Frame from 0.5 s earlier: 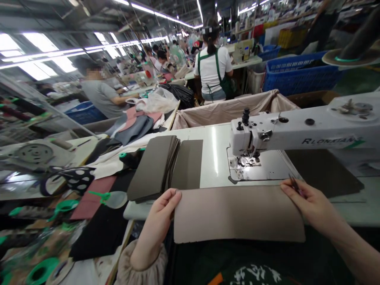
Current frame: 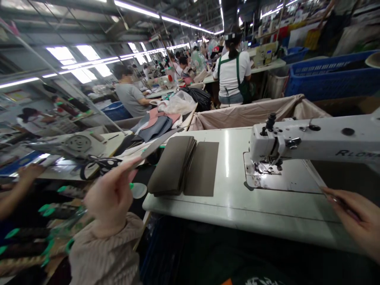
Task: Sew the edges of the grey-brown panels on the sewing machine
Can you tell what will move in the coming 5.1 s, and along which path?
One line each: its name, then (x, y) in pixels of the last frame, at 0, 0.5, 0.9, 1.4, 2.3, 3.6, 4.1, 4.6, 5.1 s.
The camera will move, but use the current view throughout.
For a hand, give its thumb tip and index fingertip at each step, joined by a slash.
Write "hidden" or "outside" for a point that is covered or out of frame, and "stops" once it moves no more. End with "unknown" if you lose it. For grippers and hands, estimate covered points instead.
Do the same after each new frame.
thread snips: (347, 210) (369, 218) (270, 254) (259, 183) (263, 184) stops
grey-brown panel: (151, 147) (169, 162) stops
grey-brown panel: (350, 180) (359, 187) (271, 214) (244, 226) (249, 218) (247, 201) (245, 192) (244, 179) (242, 167)
left hand: (133, 171)/(135, 161) (184, 187)/(187, 177) (282, 222)/(291, 206) (249, 202)/(253, 190) unknown

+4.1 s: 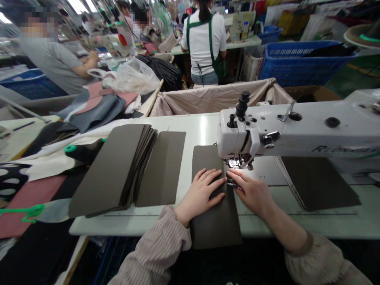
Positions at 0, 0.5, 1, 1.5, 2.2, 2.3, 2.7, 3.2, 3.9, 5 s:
thread snips: (234, 184) (234, 184) (234, 184) (234, 185) (234, 186) (234, 185) (234, 186) (234, 186) (236, 185) (290, 247)
grey-brown panel: (214, 194) (213, 179) (211, 165) (208, 154) (207, 141) (207, 141) (207, 140) (207, 141) (202, 165) (212, 209)
left hand: (224, 195)/(228, 180) (223, 194)/(228, 179) (221, 191)/(227, 178) (220, 189)/(226, 177) (223, 182)/(223, 164) (223, 181)/(223, 163) (223, 181)/(223, 163) (223, 181)/(223, 163) (233, 212)/(222, 179) (256, 236)/(257, 235)
right hand: (238, 186)/(228, 173) (238, 186)/(228, 173) (238, 186)/(228, 172) (238, 186)/(229, 172) (239, 186)/(228, 173) (239, 186)/(228, 173) (239, 186)/(228, 174) (239, 186)/(228, 173) (239, 185)/(230, 174) (283, 248)/(283, 245)

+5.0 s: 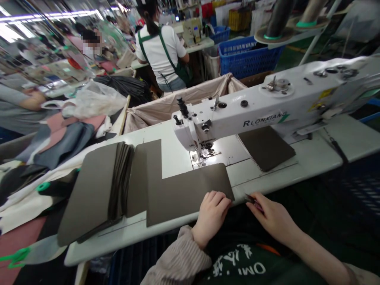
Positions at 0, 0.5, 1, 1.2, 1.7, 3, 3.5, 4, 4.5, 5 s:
thread snips: (255, 203) (239, 205) (239, 204) (237, 202) (237, 203) hidden (219, 238) (210, 172) stops
grey-brown panel: (189, 195) (189, 194) (189, 194) (188, 194) (190, 196) (88, 191) (86, 193) stops
grey-brown panel: (267, 148) (267, 148) (267, 148) (267, 148) (267, 148) hidden (228, 195) (203, 219) (206, 209) (205, 208)
left hand: (230, 204)/(231, 203) (228, 204)/(229, 203) (228, 203)/(229, 204) (228, 203)/(230, 204) (192, 222)/(193, 199) (102, 220)/(101, 201) (214, 201)/(219, 181) (203, 197)/(200, 177) (204, 185)/(201, 166) (204, 186)/(201, 166)
right hand: (250, 205)/(251, 204) (240, 209)/(242, 210) (239, 207)/(241, 209) (240, 205)/(241, 210) (243, 203)/(227, 196) unknown

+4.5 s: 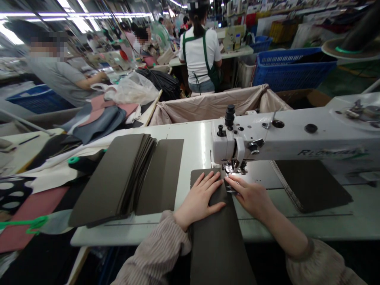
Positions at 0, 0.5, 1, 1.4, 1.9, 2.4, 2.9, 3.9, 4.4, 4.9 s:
grey-brown panel: (218, 231) (217, 229) (215, 227) (215, 213) (213, 201) (212, 185) (209, 171) (204, 152) (204, 146) (203, 147)
left hand: (225, 205)/(225, 181) (225, 206)/(225, 182) (223, 203)/(225, 181) (220, 197)/(225, 184) (220, 197)/(225, 183) (220, 196)/(224, 183) (219, 195)/(224, 182) (220, 192)/(222, 178) (221, 187)/(221, 168) (220, 187)/(221, 169)

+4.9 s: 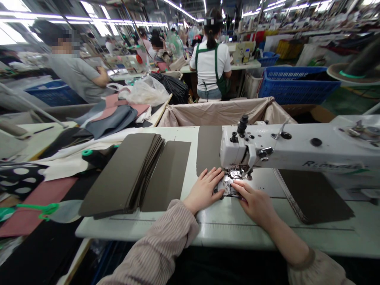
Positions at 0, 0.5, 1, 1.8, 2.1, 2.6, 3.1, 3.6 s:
thread snips: (237, 196) (238, 197) (239, 242) (281, 259) (273, 249) (269, 251) (281, 249) (276, 243)
grey-brown panel: (210, 151) (209, 167) (194, 237) (210, 218) (209, 217) (211, 219) (213, 220) (210, 230)
left hand: (224, 191)/(226, 173) (230, 209)/(224, 181) outside (256, 241)/(255, 244) (260, 246)/(259, 241) (257, 246)/(258, 246) outside/(239, 277) (159, 250)/(169, 241)
right hand: (243, 197)/(232, 184) (243, 197)/(232, 185) (246, 244)/(232, 222) (277, 260)/(277, 261) (274, 255)/(275, 257) (270, 258)/(272, 261) (272, 249)/(273, 245) (271, 244)/(261, 235)

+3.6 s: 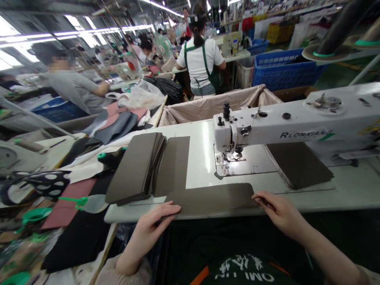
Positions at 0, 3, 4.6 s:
grey-brown panel: (211, 200) (129, 164) (132, 167)
grey-brown panel: (299, 165) (299, 165) (251, 195)
left hand: (172, 218)/(179, 211) (162, 154)/(163, 148) (238, 200)/(240, 182)

